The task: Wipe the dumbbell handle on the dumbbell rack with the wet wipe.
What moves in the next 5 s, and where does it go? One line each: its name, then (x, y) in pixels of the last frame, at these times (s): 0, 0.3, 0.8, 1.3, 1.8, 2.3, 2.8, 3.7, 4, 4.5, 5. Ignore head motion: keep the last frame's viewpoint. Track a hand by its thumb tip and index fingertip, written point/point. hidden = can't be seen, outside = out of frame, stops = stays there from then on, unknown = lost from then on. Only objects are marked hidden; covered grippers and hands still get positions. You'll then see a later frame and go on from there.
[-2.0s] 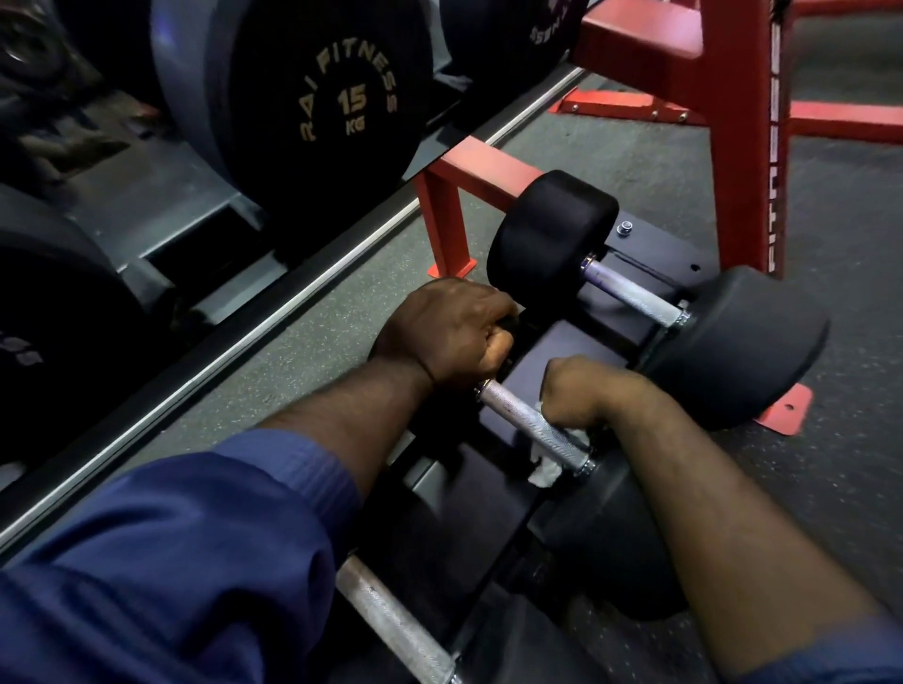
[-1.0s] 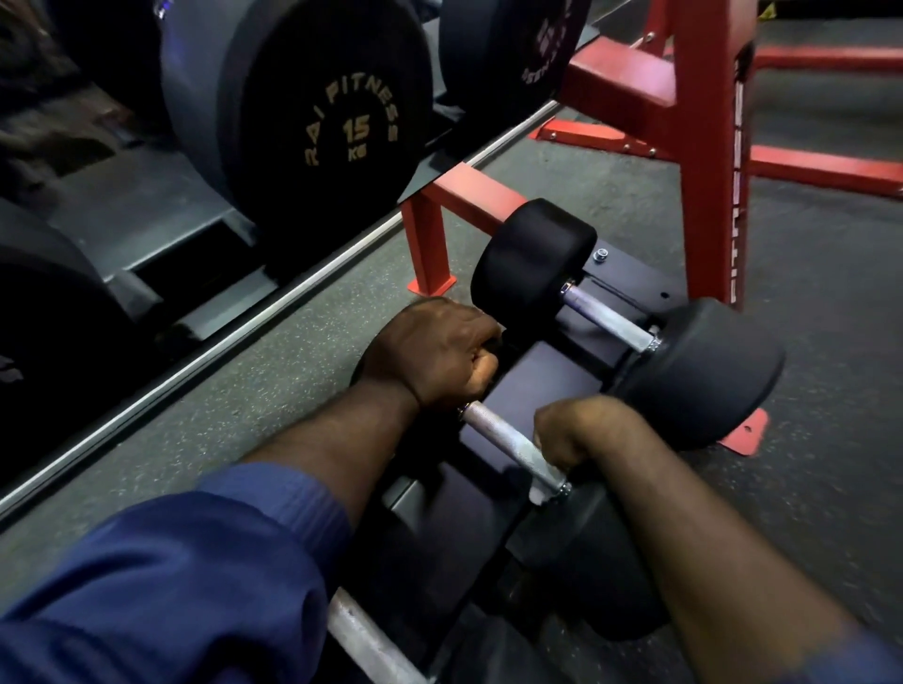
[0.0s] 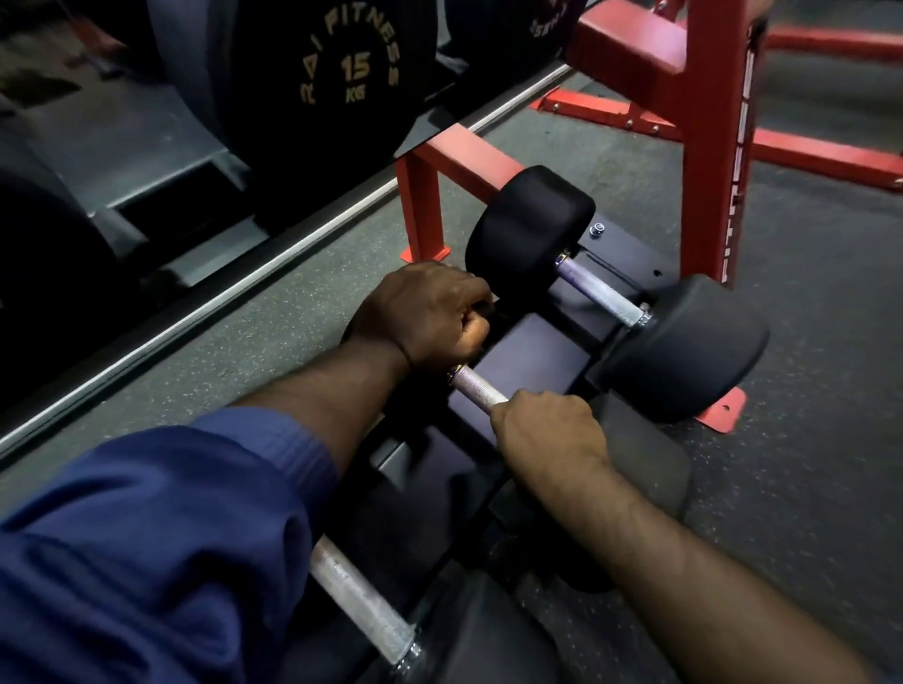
white wet wipe: (542, 430) (538, 425) (526, 443) (470, 379) (474, 378) (457, 388) (466, 378) (463, 395) (516, 442) (626, 338) (632, 255)
left hand: (472, 315)/(482, 307) (471, 313)/(481, 304) (472, 314)/(480, 307) (474, 312)/(479, 305) (474, 310)/(481, 306) (474, 312)/(481, 305) (471, 312)/(483, 304) (471, 315)/(480, 306) (473, 315)/(480, 307) (524, 291)/(516, 281) (585, 211)/(586, 206)
right hand: (516, 412)/(508, 406) (555, 389)/(558, 362) (539, 423)/(543, 436) (481, 365)/(492, 369) (481, 385)/(459, 385) (447, 374)/(483, 372) (480, 373)/(479, 384) (468, 402)/(478, 382) (525, 448)/(524, 415) (600, 321)/(609, 318) (599, 260)/(634, 248)

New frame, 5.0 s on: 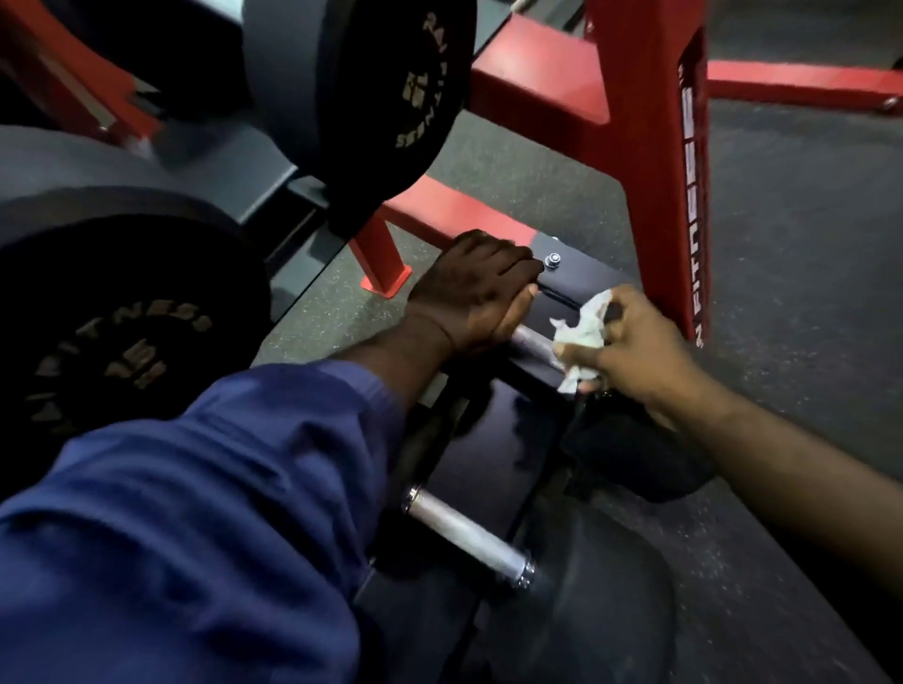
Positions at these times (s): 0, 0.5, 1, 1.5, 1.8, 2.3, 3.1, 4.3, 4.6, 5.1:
white wet wipe: (583, 340) (543, 317) (528, 319) (526, 319) (524, 327) (525, 311) hidden (528, 312) (529, 307) (520, 349)
left hand: (523, 289)/(526, 274) (516, 287)/(524, 260) (527, 281)/(527, 258) (532, 281)/(529, 255) (526, 288)/(527, 258) (521, 291)/(524, 258) (515, 301)/(525, 258) (515, 306)/(524, 259) (514, 304)/(522, 259) (524, 291)/(523, 260)
right hand: (545, 356)/(585, 324) (549, 325)/(542, 309) (528, 318)/(536, 323) (528, 333)/(538, 334) (529, 322)/(534, 333) (513, 358)/(515, 328) (519, 352)/(523, 324) (524, 329)/(521, 327) (532, 336)/(526, 323) (534, 340)/(534, 332)

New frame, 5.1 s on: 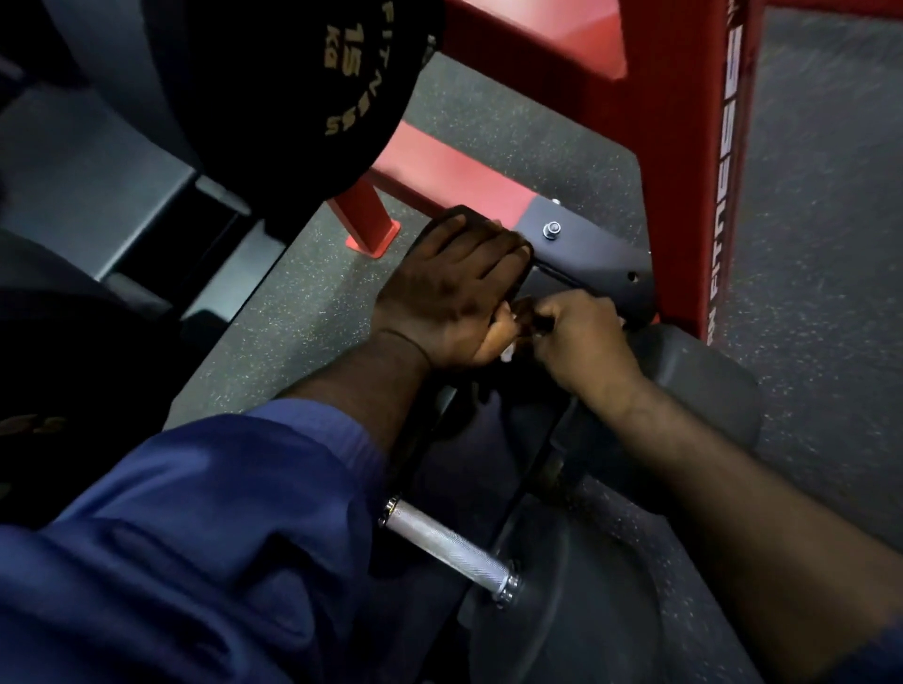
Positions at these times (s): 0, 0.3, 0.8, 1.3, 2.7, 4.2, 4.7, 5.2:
white wet wipe: (508, 347) (514, 331) (548, 367) (597, 387) (582, 386) (587, 377) hidden hidden
left hand: (511, 290)/(513, 247) (499, 299)/(517, 249) (514, 290)/(516, 258) (536, 303)/(530, 279) (525, 292)/(526, 270) (533, 300)/(519, 293) (526, 297)/(519, 287) (525, 306)/(520, 294)
right hand: (524, 337)/(525, 327) (512, 327)/(524, 318) (548, 341)/(549, 329) (621, 358)/(617, 357) (595, 370)/(584, 362) (618, 358)/(613, 351) (540, 390)/(550, 391) (537, 403)/(542, 390)

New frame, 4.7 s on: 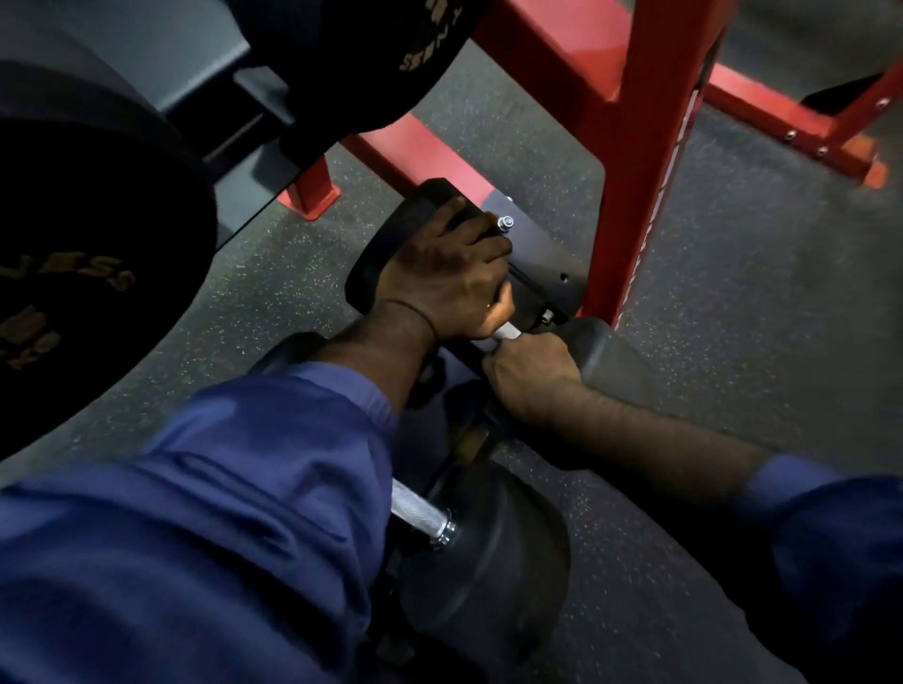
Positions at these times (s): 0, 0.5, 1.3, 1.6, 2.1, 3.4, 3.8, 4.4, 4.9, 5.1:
white wet wipe: hidden hidden (534, 343) (535, 341) (488, 281) hidden (489, 288) (492, 289) (527, 326) (540, 340)
left hand: (500, 271)/(491, 263) (497, 279)/(490, 270) (491, 281)/(487, 262) (489, 281)/(484, 263) (485, 259)/(487, 223) (489, 267)/(488, 233) stops
right hand: (492, 358)/(495, 362) (486, 370)/(488, 361) (553, 332)/(542, 330) (557, 332)/(531, 336) (493, 296)/(488, 286) (483, 311)/(488, 302) (485, 298)/(480, 298) (489, 299)/(482, 301) (504, 305)/(501, 320) (538, 330)/(537, 333)

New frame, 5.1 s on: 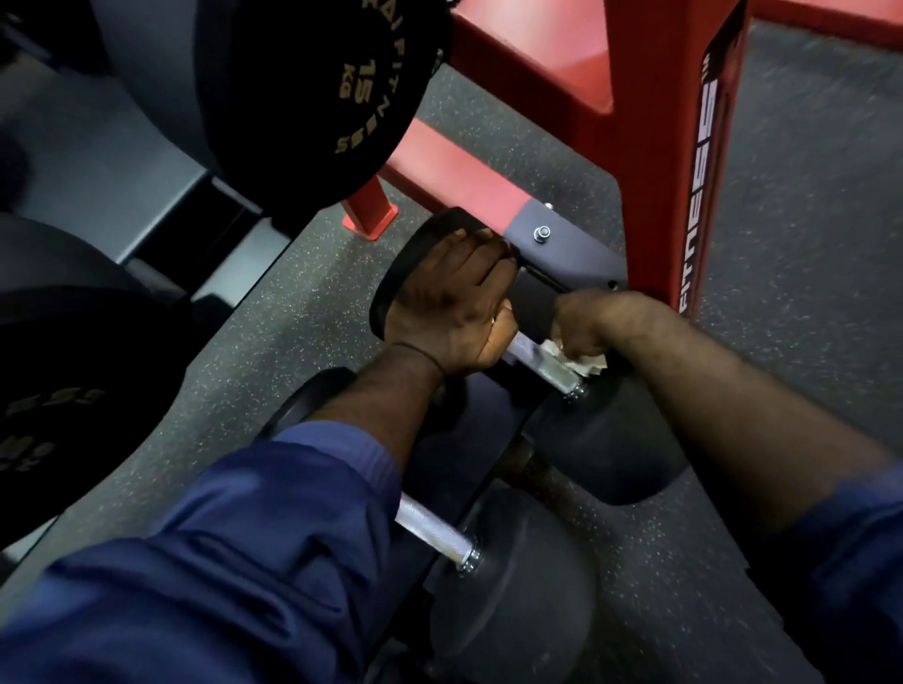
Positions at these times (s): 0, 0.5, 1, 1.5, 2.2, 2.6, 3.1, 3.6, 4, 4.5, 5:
white wet wipe: (576, 361) (555, 349) (544, 361) (531, 374) (564, 370) (565, 374) (420, 462) (383, 496) (425, 516) (452, 578) (431, 596)
left hand: (494, 300)/(499, 259) (495, 302)/(500, 258) (502, 300)/(498, 260) (510, 295)/(499, 255) (499, 289)/(502, 257) (491, 297)/(495, 267) (372, 449)/(370, 445) (357, 468)/(356, 458) (359, 468)/(354, 465) (374, 526)/(389, 491) (383, 540)/(401, 485)
right hand: (573, 351)/(573, 352) (529, 326)/(532, 325) (537, 341)/(532, 331) (520, 351)/(531, 336) (580, 357)/(574, 356) (571, 368)/(569, 362) (422, 461)/(422, 452) (376, 477)/(397, 463) (431, 494)/(430, 483) (449, 565)/(454, 534) (437, 614)/(448, 575)

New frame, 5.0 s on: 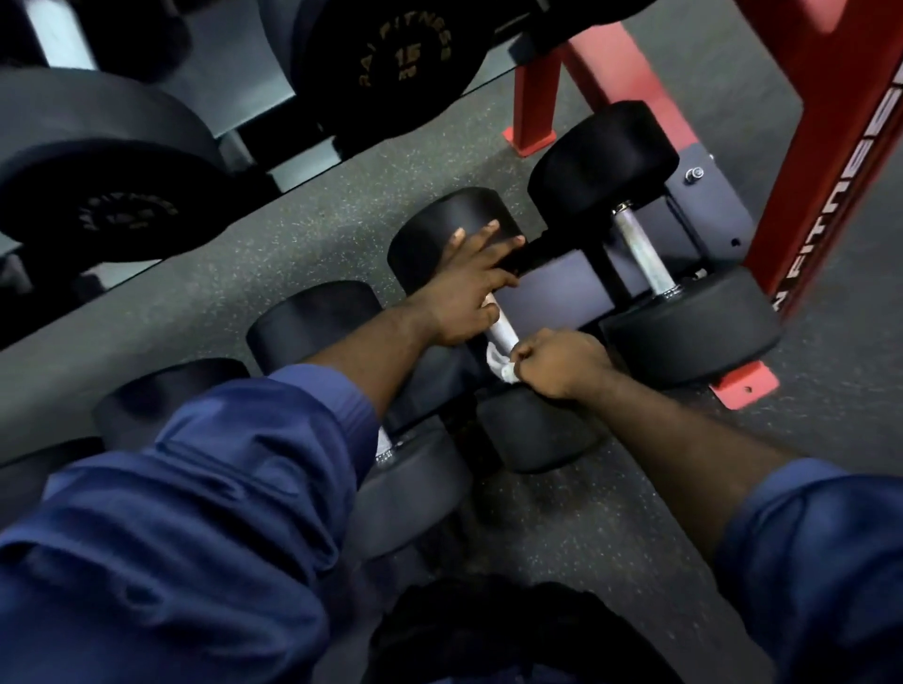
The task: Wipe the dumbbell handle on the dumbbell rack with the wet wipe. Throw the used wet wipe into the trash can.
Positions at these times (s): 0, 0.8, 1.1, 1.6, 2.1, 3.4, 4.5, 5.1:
white wet wipe: (502, 364) (471, 340) (499, 371) (477, 397) (469, 395) hidden hidden hidden
left hand: (488, 310)/(513, 285) (412, 348)/(422, 335) (448, 414)/(453, 394) (452, 449)/(440, 439) (449, 429)/(443, 422) unknown
right hand: (508, 367)/(515, 366) (470, 329)/(484, 355) (486, 364)/(503, 374) (468, 397)/(491, 391) (464, 387)/(480, 385) unknown

